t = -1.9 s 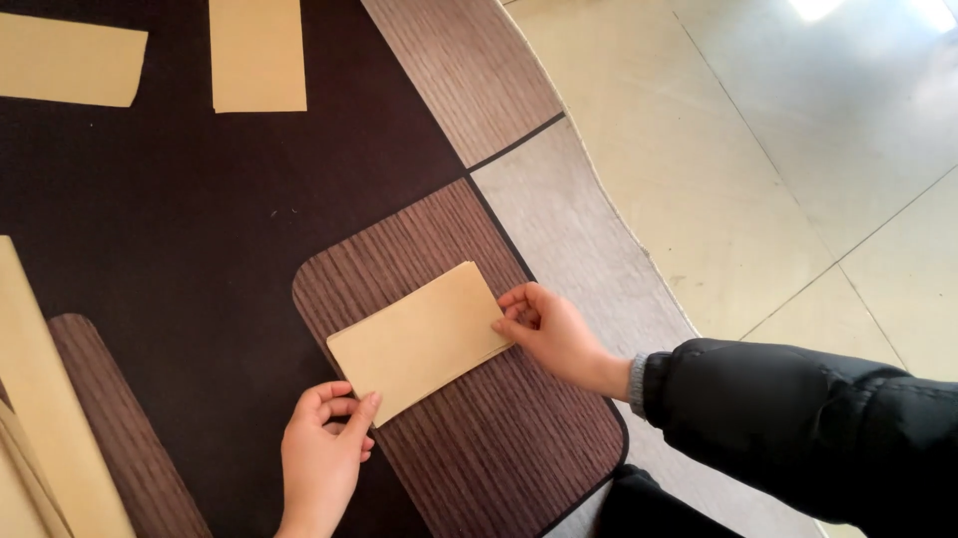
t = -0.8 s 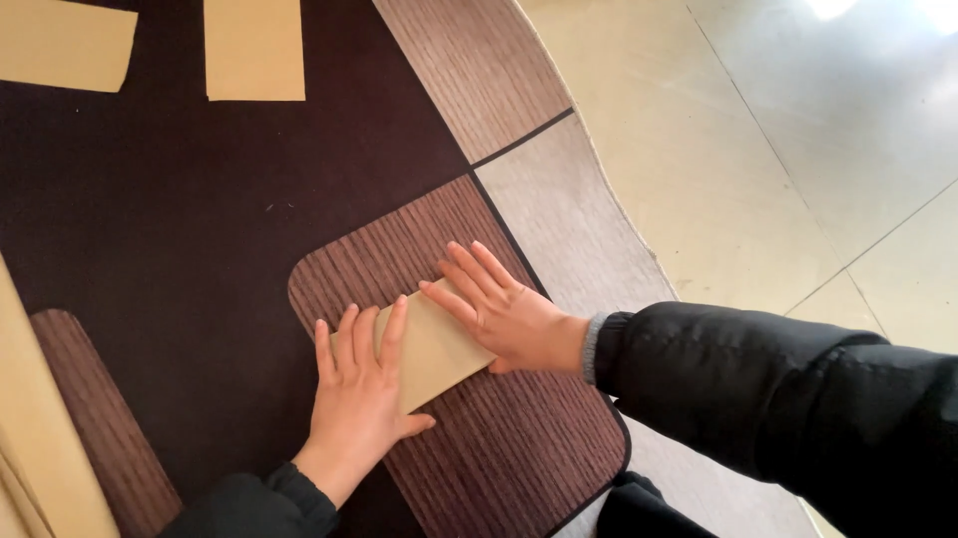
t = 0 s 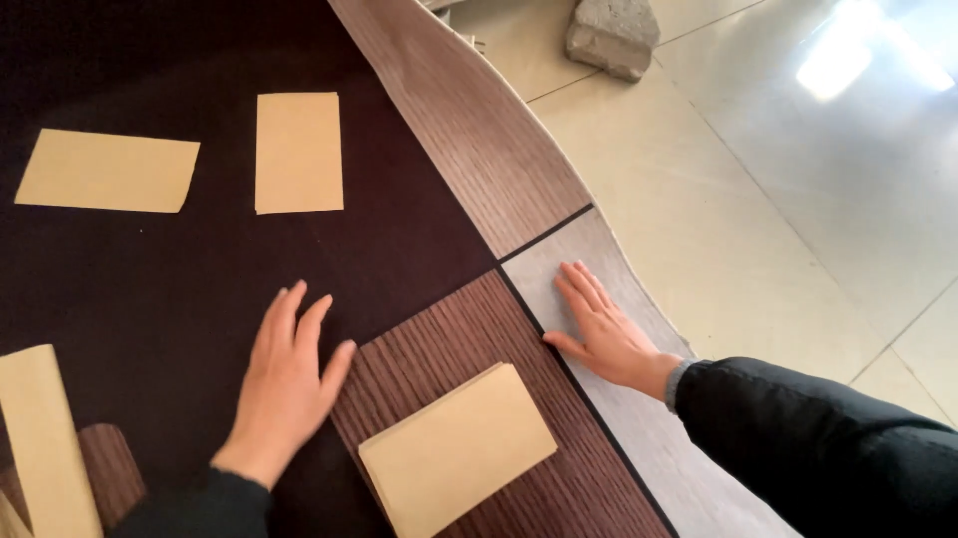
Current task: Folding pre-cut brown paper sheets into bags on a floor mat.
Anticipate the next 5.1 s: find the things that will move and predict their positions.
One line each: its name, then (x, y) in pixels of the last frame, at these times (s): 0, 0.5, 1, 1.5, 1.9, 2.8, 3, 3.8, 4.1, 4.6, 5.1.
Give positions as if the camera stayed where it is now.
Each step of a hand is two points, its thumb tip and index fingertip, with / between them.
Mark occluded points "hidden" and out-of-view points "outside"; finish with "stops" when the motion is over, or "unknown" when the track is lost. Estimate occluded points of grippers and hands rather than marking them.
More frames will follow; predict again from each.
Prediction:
brown paper sheet: (298, 152) (269, 124) (265, 164) (364, 351) (442, 459) (454, 469) (449, 462) (448, 448) (450, 441) (446, 444) hidden
left hand: (349, 350)/(317, 300) (258, 207)/(253, 172) (281, 227)/(281, 214) (325, 385)/(329, 349) (369, 514)/(384, 465) (383, 500)/(378, 499) (378, 500)/(374, 493) (440, 535)/(342, 480) (432, 527)/(349, 475) outside/(320, 479) (264, 324)/(270, 283)
right hand: (544, 345)/(556, 281) (543, 321)/(543, 268) (542, 320)/(541, 268) (538, 327)/(537, 278) (520, 383)/(500, 380) (529, 422)/(540, 403) (525, 430)/(534, 400) (523, 493)/(528, 384) (526, 470)/(530, 397) (536, 490)/(530, 379) (573, 501)/(557, 346)

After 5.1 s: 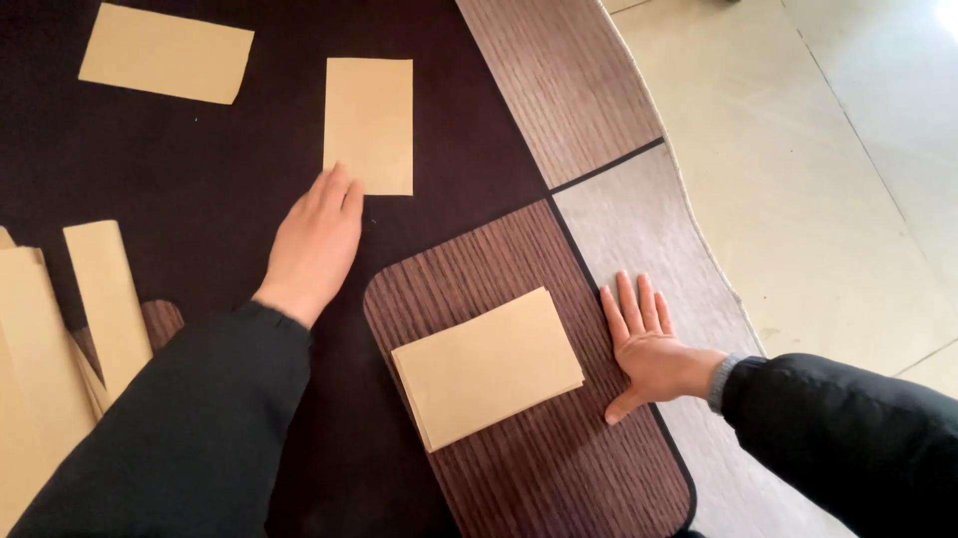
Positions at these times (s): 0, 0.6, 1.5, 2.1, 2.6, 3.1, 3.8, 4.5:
brown paper sheet: (368, 126) (382, 176) (476, 346) (485, 348) hidden hidden hidden hidden
brown paper sheet: (166, 54) (166, 54) (166, 54) (166, 54) (166, 54) (150, 39) (336, 258) (489, 418)
left hand: (341, 224)/(349, 187) (371, 237)/(372, 237) (420, 396)/(408, 354) (405, 398)/(385, 357) (283, 257)/(280, 242) (265, 127)/(232, 100) (377, 285)/(381, 251) (452, 511)/(427, 444)
right hand: (602, 430)/(607, 288) (599, 420)/(608, 281) (574, 324)/(554, 329) (593, 326)/(593, 343) (566, 300)/(587, 250) (562, 307)/(584, 247) (551, 310)/(575, 242) (566, 361)/(572, 326)

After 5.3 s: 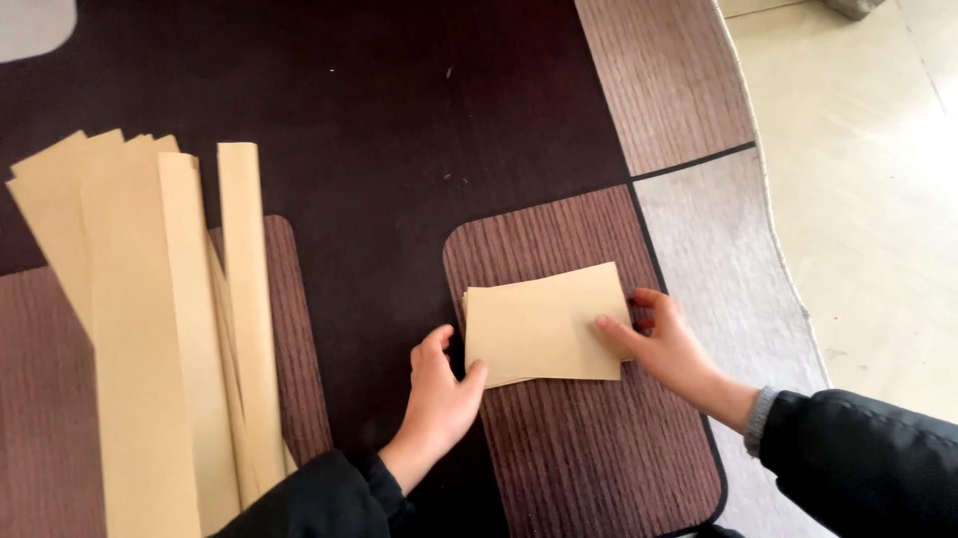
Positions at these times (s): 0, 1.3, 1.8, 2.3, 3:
left hand: (481, 365)/(451, 335) (483, 363)/(476, 334) (494, 365)/(457, 301) (483, 368)/(452, 308) (454, 346)/(453, 314)
right hand: (606, 322)/(642, 293) (595, 348)/(626, 284) (591, 350)/(589, 288) (592, 353)/(589, 292) (577, 315)/(571, 291)

